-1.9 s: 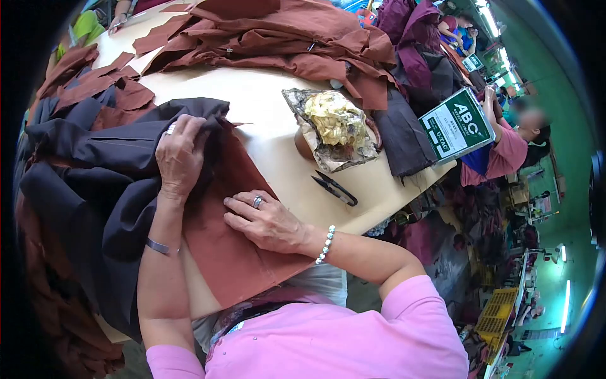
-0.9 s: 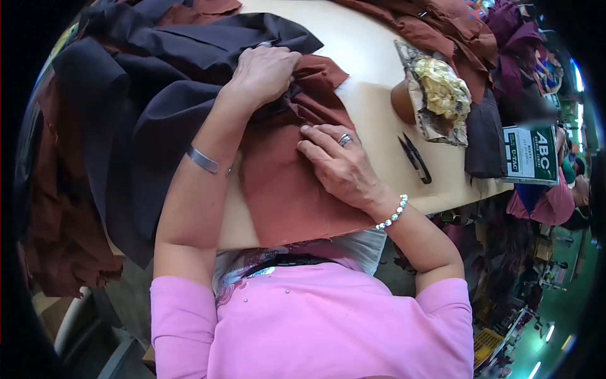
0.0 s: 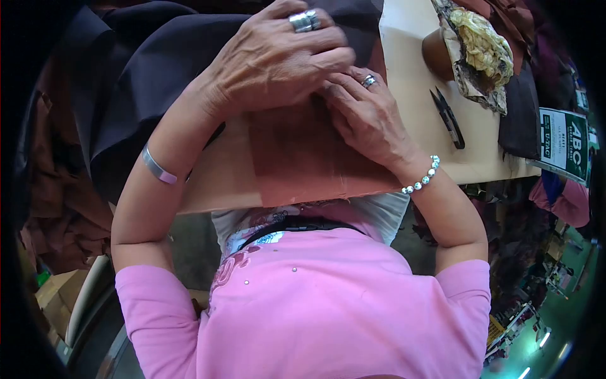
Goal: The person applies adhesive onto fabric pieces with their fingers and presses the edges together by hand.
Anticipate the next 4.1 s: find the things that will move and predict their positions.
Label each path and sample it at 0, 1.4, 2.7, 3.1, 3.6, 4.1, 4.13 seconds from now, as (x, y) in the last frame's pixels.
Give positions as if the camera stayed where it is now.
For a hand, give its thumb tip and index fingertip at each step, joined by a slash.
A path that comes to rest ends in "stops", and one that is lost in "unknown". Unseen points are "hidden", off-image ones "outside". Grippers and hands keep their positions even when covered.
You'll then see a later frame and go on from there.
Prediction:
dark jacket with rust-brown lining: (194, 66) (177, 59) (177, 54) (181, 58) (182, 58) (189, 58) (188, 58)
left hand: (328, 62)/(330, 56) (255, 40)/(266, 32) (255, 64)/(265, 33) (272, 52)/(289, 46) (258, 39)/(264, 31) (280, 59)/(297, 50) (284, 63)/(297, 52)
right hand: (333, 109)/(321, 90) (332, 65)/(328, 27) (330, 72)/(326, 29) (331, 70)/(330, 26) (329, 74)/(331, 30) (326, 71)/(324, 35) (327, 69)/(323, 35)

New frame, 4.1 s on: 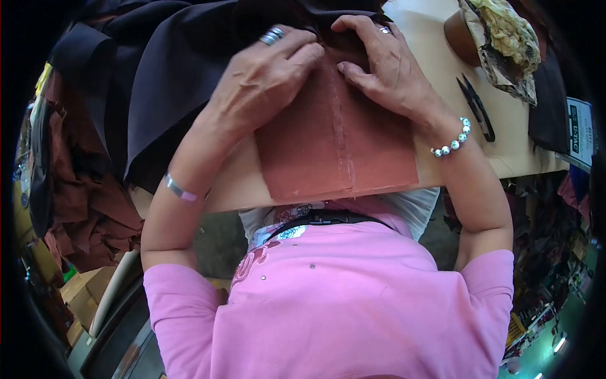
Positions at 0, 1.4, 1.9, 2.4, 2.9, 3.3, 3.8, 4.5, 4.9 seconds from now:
dark jacket with rust-brown lining: (194, 62) (200, 68) (194, 60) (197, 49) (193, 48) (196, 48) (198, 48) (185, 50) (183, 52)
left hand: (297, 56)/(309, 44) (312, 68)/(320, 51) (319, 24)/(317, 11) (306, 0)/outside outside outside outside outside (306, 9)/outside
right hand: (344, 59)/(335, 23) (353, 75)/(339, 54) (336, 92)/(331, 80) (332, 74)/(328, 62) (330, 67)/(322, 54) (330, 64)/(324, 53) (335, 62)/(323, 38) (332, 58)/(320, 34) (346, 139)/(337, 118)

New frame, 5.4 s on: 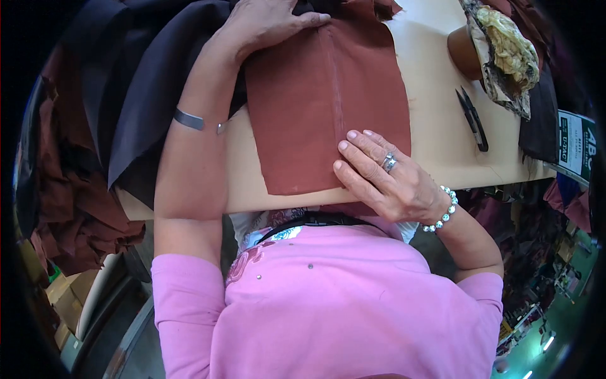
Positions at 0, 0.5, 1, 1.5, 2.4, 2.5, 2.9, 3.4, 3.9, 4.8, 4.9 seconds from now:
dark jacket with rust-brown lining: (185, 47) (181, 52) (183, 50) (201, 35) (201, 25) (204, 23) (204, 25) (192, 35) (194, 43) (192, 48) (193, 49)
flat lid with lump of dried yellow glue: (503, 52) (503, 52) (503, 52) (503, 52) (527, 74) (518, 68) stops
left hand: (319, 19)/outside (317, 18)/outside (317, 18)/outside (319, 17)/outside (308, 4)/outside (309, 5)/outside (310, 4)/outside (315, 3)/outside stops
right hand: (358, 182)/(343, 163) (343, 178)/(333, 167) (343, 179)/(335, 171) (347, 180)/(347, 146) (528, 77)/(549, 69) (508, 70)/(518, 48) (488, 86)/(489, 51) (406, 59)/(392, 44) (347, 33)/(323, 21) (368, 97)/(332, 79) (368, 106)/(334, 87)

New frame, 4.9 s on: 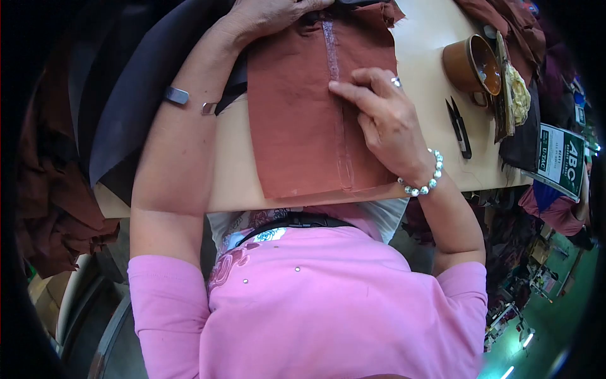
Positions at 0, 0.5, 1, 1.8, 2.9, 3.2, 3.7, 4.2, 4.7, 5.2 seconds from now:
dark jacket with rust-brown lining: (189, 33) (187, 34) (190, 27) (194, 21) (188, 32) (187, 32) (192, 25) (200, 18) (188, 28) (185, 29)
right hand: (365, 109)/(335, 87) (360, 155)/(346, 134) (381, 194)/(370, 182) (485, 102)/(498, 82) (356, 56)/(324, 43) (357, 89)/(331, 81) (405, 99)/(385, 80) (475, 96)/(483, 70) (407, 87)/(394, 71) (361, 102)/(338, 101)

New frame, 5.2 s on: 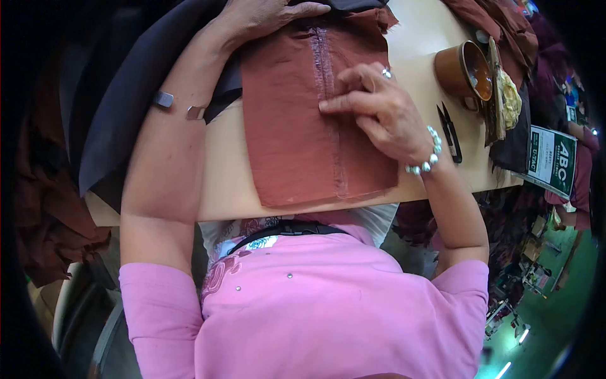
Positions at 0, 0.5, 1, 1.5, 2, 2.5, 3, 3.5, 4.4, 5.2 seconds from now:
dark jacket with rust-brown lining: (178, 33) (182, 28) (189, 23) (175, 36) (175, 38) (173, 39) (172, 41) (174, 35) (175, 35) (188, 24)
right hand: (354, 109)/(330, 108) (396, 128)/(379, 116) (464, 102)/(474, 78) (402, 98)/(395, 85) (359, 145)/(330, 144) (356, 162)/(332, 149) (352, 189)/(340, 176) (363, 72)/(333, 63) (340, 48)/(315, 35) (511, 89)/(524, 77)

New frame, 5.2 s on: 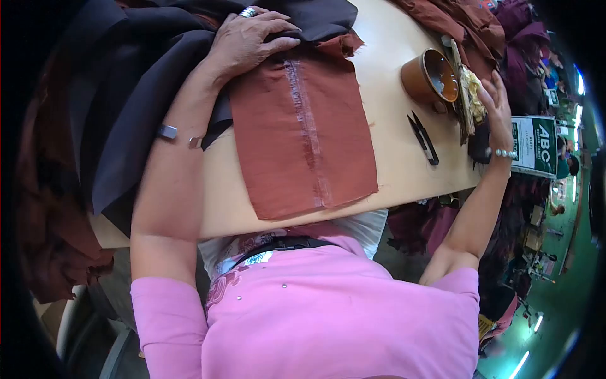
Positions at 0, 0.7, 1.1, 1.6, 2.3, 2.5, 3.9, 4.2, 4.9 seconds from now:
dark jacket with rust-brown lining: (180, 62) (178, 63) (173, 61) (166, 65) (163, 74) (147, 67) (158, 63) (164, 73) (182, 97)
flat lid with lump of dried yellow glue: (469, 95) (446, 73) (447, 73) (449, 71) (456, 73) stops
left hand: (292, 43)/(291, 32) (292, 45)/(290, 33) (294, 35)/(295, 17) (272, 46)/(270, 26) (269, 37)/(274, 28) (274, 41)/(278, 33) unknown
right hand: (477, 85)/(490, 71) (468, 74)/(476, 56) (470, 72)/(474, 66) (466, 62)/(473, 57) unknown

